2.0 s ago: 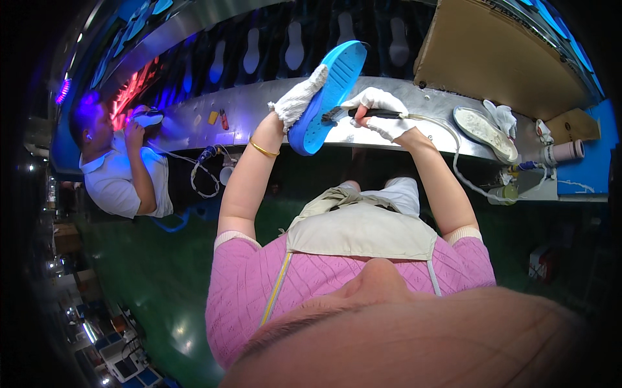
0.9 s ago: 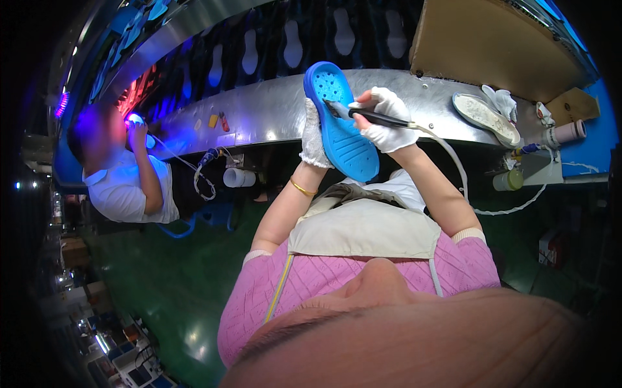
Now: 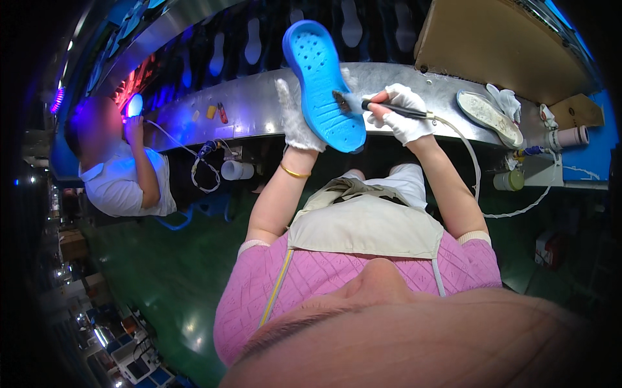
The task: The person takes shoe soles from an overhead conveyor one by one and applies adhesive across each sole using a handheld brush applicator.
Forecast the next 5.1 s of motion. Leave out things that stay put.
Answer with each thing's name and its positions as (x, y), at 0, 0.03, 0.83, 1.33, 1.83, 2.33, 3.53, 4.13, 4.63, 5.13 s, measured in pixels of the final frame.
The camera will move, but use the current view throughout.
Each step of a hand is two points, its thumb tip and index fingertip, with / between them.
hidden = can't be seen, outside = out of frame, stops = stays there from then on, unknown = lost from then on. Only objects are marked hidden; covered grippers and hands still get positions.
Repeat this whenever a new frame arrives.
blue shoe sole: (324, 87) (326, 81) (310, 65) (319, 63) (352, 81) (363, 90) (337, 108) (340, 99) (324, 67) outside
black glue brush with hose: (383, 107) (386, 104) (369, 118) (366, 126) (359, 123) (375, 105) (381, 68) (391, 71) (376, 112) (426, 86)
left hand: (273, 89)/(332, 69) (277, 90)/(335, 72) (267, 84)/(319, 59) (274, 70)/(329, 57) (313, 60)/(339, 73) (336, 64)/(355, 81) (302, 103)/(345, 96) (306, 97)/(345, 93) (288, 67)/(317, 57) outside
right hand: (371, 109)/(374, 103) (373, 109)/(376, 102) (355, 121)/(356, 116) (356, 136)/(358, 130) (356, 136)/(355, 128) (368, 121)/(369, 112) (365, 73)/(367, 68) (380, 82)/(384, 76) (379, 115)/(372, 112) (417, 93)/(424, 89)

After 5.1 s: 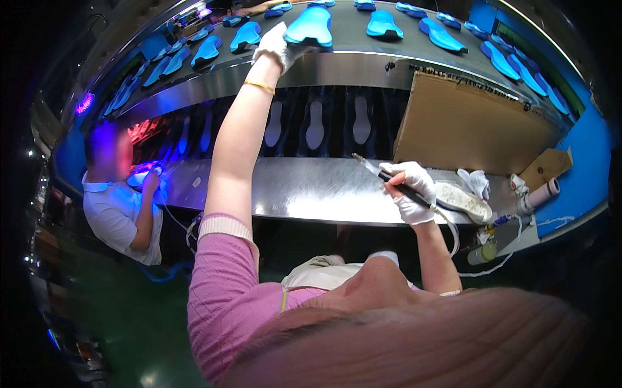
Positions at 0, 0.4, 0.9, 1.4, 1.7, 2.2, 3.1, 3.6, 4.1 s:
blue shoe sole: (246, 36) (246, 36) (252, 46) (255, 219) (292, 234) (314, 219) (307, 226) (285, 181) (281, 170)
black glue brush with hose: (394, 181) (385, 183) (383, 195) (375, 196) (363, 202) (327, 207) (346, 222) (329, 217) (334, 211)
left hand: (303, 43)/(303, 37) (241, 45)/(243, 38) (253, 69)/(244, 62) (212, 135)/(225, 126) (257, 196)/(296, 191) (278, 191)/(313, 182) (286, 209)/(323, 209) (254, 182)/(306, 166) (248, 185)/(303, 157)
right hand: (386, 187)/(392, 183) (374, 190)/(377, 182) (372, 199)/(375, 193) (365, 197)/(370, 191) (351, 203)/(356, 196) (316, 207)/(319, 198) (335, 227)/(337, 223) (322, 219)/(323, 214) (327, 218)/(329, 213)

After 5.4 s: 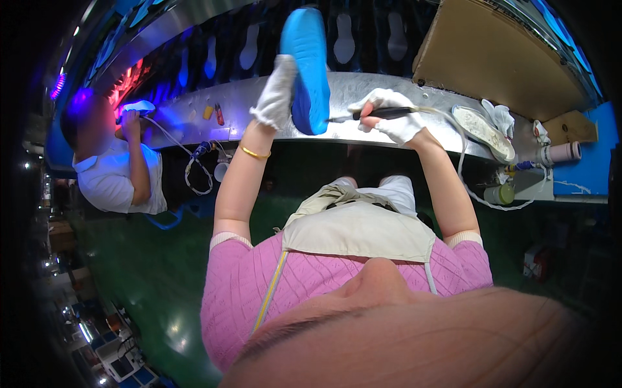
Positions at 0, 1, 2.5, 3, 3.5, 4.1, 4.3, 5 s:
blue shoe sole: (307, 71) (341, 130) (319, 73) (314, 73) (333, 74) (354, 96) (355, 101) (325, 91)
black glue brush with hose: (374, 113) (374, 122) (358, 151) (363, 132) (354, 135) (359, 128) (369, 119) (364, 123)
left hand: (280, 57)/(313, 58) (310, 104)/(344, 100) (279, 90)/(329, 71) (275, 81)/(321, 67) (293, 68)/(329, 71) (335, 75)/(353, 91) (339, 78)/(355, 95) (297, 91)/(328, 85)
right hand: (366, 122)/(368, 116) (358, 128)/(364, 116) (347, 149)/(349, 144) (349, 140)/(351, 136) (349, 145)/(351, 136) (356, 139)/(353, 133) (363, 133)/(361, 127) (346, 125)/(348, 123)

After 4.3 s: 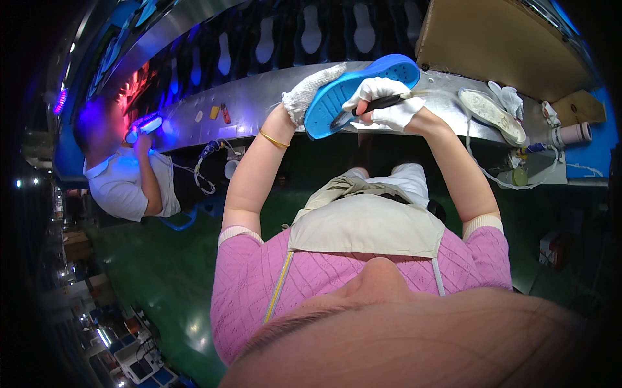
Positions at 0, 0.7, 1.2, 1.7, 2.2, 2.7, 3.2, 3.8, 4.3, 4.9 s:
blue shoe sole: (358, 89) (326, 81) (334, 93) (332, 97) (327, 92) (302, 19) outside outside outside hidden
blue shoe sole: hidden hidden hidden hidden hidden outside outside outside (319, 152) (334, 128)
black glue brush with hose: (371, 105) (367, 109) (373, 89) (363, 115) (385, 109) (425, 95) (435, 90) (415, 91) (376, 97) (347, 112)
left hand: (339, 66)/(356, 83) (298, 83)/(328, 75) (300, 93)/(341, 86) (302, 98)/(334, 93) (298, 88)/(333, 83) (256, 7)/outside outside outside (269, 85)/(306, 87) (279, 98)/(322, 86)
right hand: (366, 120)/(364, 114) (349, 113)/(351, 111) (360, 92)/(362, 87) (358, 119)/(360, 110) (383, 109)/(375, 103) (415, 104)/(419, 101) (424, 93)/(431, 81) (406, 95)/(412, 86) (362, 101)/(370, 91) (334, 112)/(338, 100)

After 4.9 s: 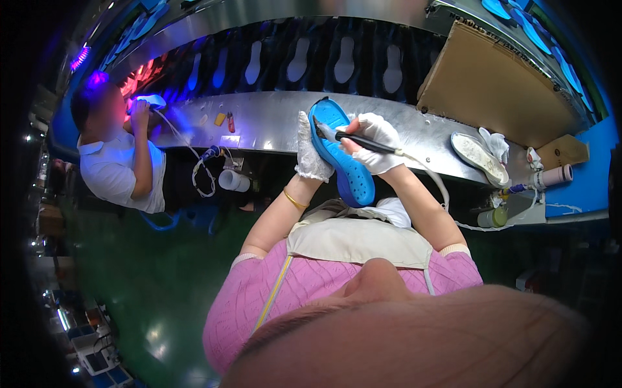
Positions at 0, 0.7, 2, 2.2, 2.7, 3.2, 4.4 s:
blue shoe sole: (341, 152) (333, 163) (313, 96) (341, 100) (346, 112) (339, 109) (340, 138)
black glue brush with hose: (358, 140) (369, 165) (371, 143) (363, 152) (373, 138) (381, 134) (365, 165)
left hand: (296, 116)/(336, 113) (304, 138)/(347, 140) (273, 104)/(338, 86) (312, 99)/(349, 97) (353, 87)/(354, 101) (339, 84)/(344, 97) (305, 112)/(342, 110)
right hand: (346, 138)/(352, 128) (360, 168)/(362, 165) (362, 152)/(364, 146) (358, 163)/(358, 157) (363, 150)/(364, 144) (375, 142)/(375, 137) (354, 167)/(357, 156)

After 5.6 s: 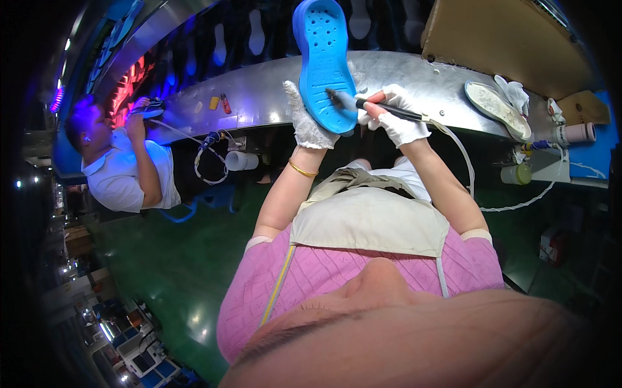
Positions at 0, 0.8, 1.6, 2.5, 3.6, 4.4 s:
blue shoe sole: (325, 66) (326, 62) (318, 48) (354, 53) (355, 78) (343, 66)
black glue brush with hose: (378, 107) (370, 116) (364, 123) (371, 108) (395, 92) (371, 122)
left hand: (283, 85)/(329, 68) (278, 74)/(336, 55) (274, 57)/(330, 41) (307, 44)/(337, 49) (323, 66)/(361, 66) (304, 71)/(344, 64)
right hand: (362, 114)/(363, 109) (362, 116)/(359, 114) (352, 124)/(353, 119) (373, 123)/(369, 117) (389, 99)/(394, 90) (366, 127)/(365, 122)

